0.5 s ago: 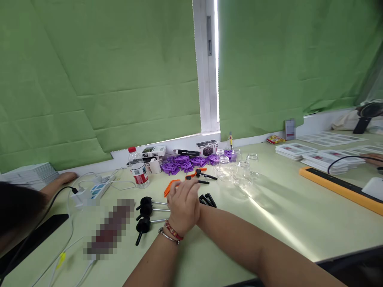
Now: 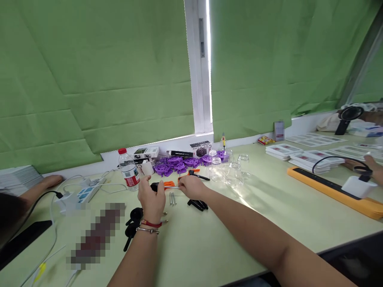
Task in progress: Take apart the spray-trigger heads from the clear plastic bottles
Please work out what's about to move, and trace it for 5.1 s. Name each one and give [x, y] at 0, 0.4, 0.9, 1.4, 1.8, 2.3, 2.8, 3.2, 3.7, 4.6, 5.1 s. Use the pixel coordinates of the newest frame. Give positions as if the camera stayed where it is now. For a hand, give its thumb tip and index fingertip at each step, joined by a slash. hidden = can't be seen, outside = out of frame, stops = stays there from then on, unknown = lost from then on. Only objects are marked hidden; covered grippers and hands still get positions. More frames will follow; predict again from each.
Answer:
black spray head with metal tube: [154, 187] [164, 189] [158, 188] [158, 188] [156, 189] [150, 190] [149, 191] [149, 190] [153, 188] [168, 186] [170, 188]
orange trigger lever: [169, 183] [169, 183] [169, 183] [169, 183] [169, 183] [169, 183] [169, 183] [162, 186] [170, 177] [205, 168] [206, 173]
left hand: [162, 181]/[153, 176] [170, 186]/[168, 185] [164, 185]/[159, 184] [163, 183]/[158, 185] [154, 183]/[152, 185] [147, 184]/[146, 187] [149, 184]/[146, 186] [148, 184]/[146, 186] [150, 182]/[148, 183] [179, 185]/[171, 182] [180, 186]/[174, 183]
right hand: [180, 188]/[180, 191] [189, 184]/[188, 185] [189, 195]/[187, 195] [188, 195]/[186, 195] [182, 190]/[181, 191] [173, 185]/[172, 186] [174, 187]/[172, 188] [173, 188]/[172, 190] [181, 176]/[180, 176] [211, 174]/[215, 170] [212, 168]/[214, 169]

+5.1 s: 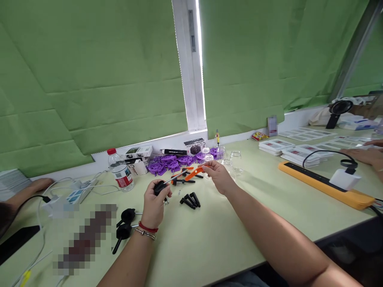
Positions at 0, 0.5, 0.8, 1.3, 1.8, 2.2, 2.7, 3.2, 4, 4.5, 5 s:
black spray head with metal tube: [160, 188] [167, 189] [169, 190] [171, 191] [174, 193] [178, 198] [179, 199] [155, 188] [156, 188] [156, 188] [153, 188]
orange trigger lever: [195, 172] [207, 177] [204, 180] [198, 181] [191, 185] [181, 190] [179, 193] [158, 180] [159, 180] [159, 181] [156, 180]
left hand: [170, 186]/[164, 183] [176, 189]/[171, 185] [178, 190]/[174, 185] [181, 191]/[175, 187] [185, 195]/[179, 188] [190, 200]/[186, 190] [176, 188]/[182, 185] [150, 180]/[155, 179] [152, 181]/[158, 180] [152, 181]/[157, 180] [147, 181]/[154, 181]
right hand: [202, 167]/[204, 167] [199, 170]/[196, 163] [197, 174]/[192, 169] [195, 179]/[192, 173] [190, 185]/[188, 181] [186, 193]/[182, 189] [183, 196]/[176, 192] [192, 185]/[186, 185] [186, 190]/[183, 192] [188, 190]/[184, 192] [171, 204]/[169, 201]

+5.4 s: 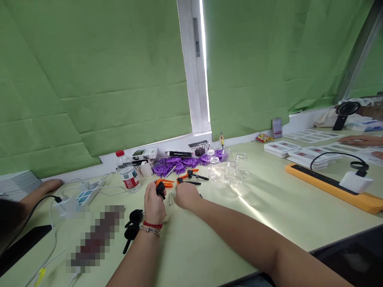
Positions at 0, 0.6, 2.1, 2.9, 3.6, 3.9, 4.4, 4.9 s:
black spray head with metal tube: [160, 189] [179, 193] [183, 199] [172, 192] stops
orange trigger lever: [163, 181] [184, 187] hidden [174, 184] stops
black nozzle tube: [195, 205] [195, 205] hidden [192, 204] [187, 197] [187, 196] [186, 200] [186, 200]
small metal spring: [173, 195] [179, 181] hidden hidden hidden hidden hidden hidden
left hand: [155, 182]/[161, 181] [174, 185]/[181, 184] [180, 187]/[185, 189] [167, 189]/[168, 184] [169, 188]/[170, 183] [167, 188]/[169, 182] [167, 188]/[168, 181] [168, 188]/[166, 182]
right hand: [179, 197]/[180, 196] [184, 180]/[186, 184] [183, 191]/[180, 196] [196, 206]/[198, 207] [190, 200]/[191, 202] [190, 200]/[191, 202] [188, 205]/[190, 205] [188, 204]/[190, 205]

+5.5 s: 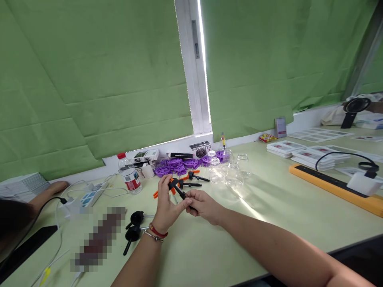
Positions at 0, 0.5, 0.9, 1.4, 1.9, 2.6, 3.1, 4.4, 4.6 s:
black spray head with metal tube: [174, 184] [178, 185] [180, 186] [181, 189] [182, 190] [169, 190] [175, 197] [187, 213] [187, 214]
orange trigger lever: [172, 189] hidden hidden hidden hidden hidden [170, 211] [176, 222] [177, 223]
black nozzle tube: [188, 203] [188, 205] [188, 207] [187, 206] [189, 206] [178, 198] [170, 192] [185, 204] [185, 205]
left hand: [189, 198]/[174, 175] [194, 213]/[176, 176] [195, 216]/[179, 178] [197, 212]/[184, 180] [198, 214]/[183, 179] [179, 192]/[167, 179] [168, 185]/[175, 187] [185, 192]/[192, 202] [186, 193]/[193, 203]
right hand: [183, 199]/[188, 204] [184, 200]/[188, 206] [183, 201]/[188, 207] [183, 202]/[188, 208] [185, 201]/[189, 206] [196, 188]/[193, 189] [195, 194]/[194, 197] [190, 202]/[186, 202] [190, 205]/[187, 205]

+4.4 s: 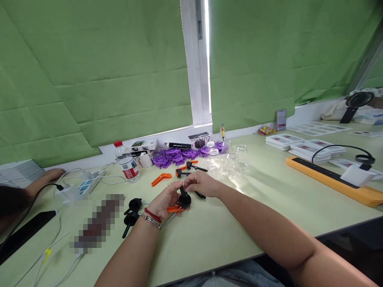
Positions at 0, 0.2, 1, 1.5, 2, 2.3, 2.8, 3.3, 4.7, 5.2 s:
right hand: [188, 190]/[184, 190] [187, 193]/[185, 193] [187, 198]/[186, 194] [185, 200]/[188, 196] [184, 202]/[187, 196] [186, 201]/[188, 196] [187, 198]/[188, 195] [188, 200]/[188, 195] [189, 200]/[192, 194] [186, 198]/[196, 191]

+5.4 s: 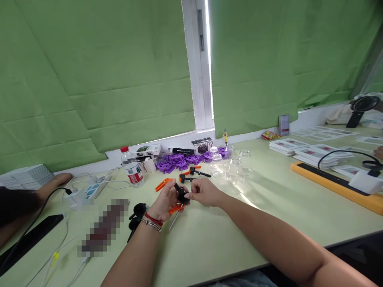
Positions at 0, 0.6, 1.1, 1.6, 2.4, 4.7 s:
black spray head with metal tube: [183, 196] [183, 177] [193, 170] [194, 174] stops
orange trigger lever: [176, 209] [180, 177] [187, 172] stops
black nozzle tube: [179, 190] [191, 179] [202, 173] [203, 176] stops
left hand: [176, 179]/[188, 189] [185, 187]/[170, 168] [167, 185]/[160, 178] [174, 187]/[170, 180] [177, 188]/[175, 182] unknown
right hand: [185, 195]/[196, 194] [194, 182]/[195, 184] [208, 176]/[208, 178] [209, 178]/[209, 178] [209, 166]/[216, 149] [158, 200]/[158, 201]

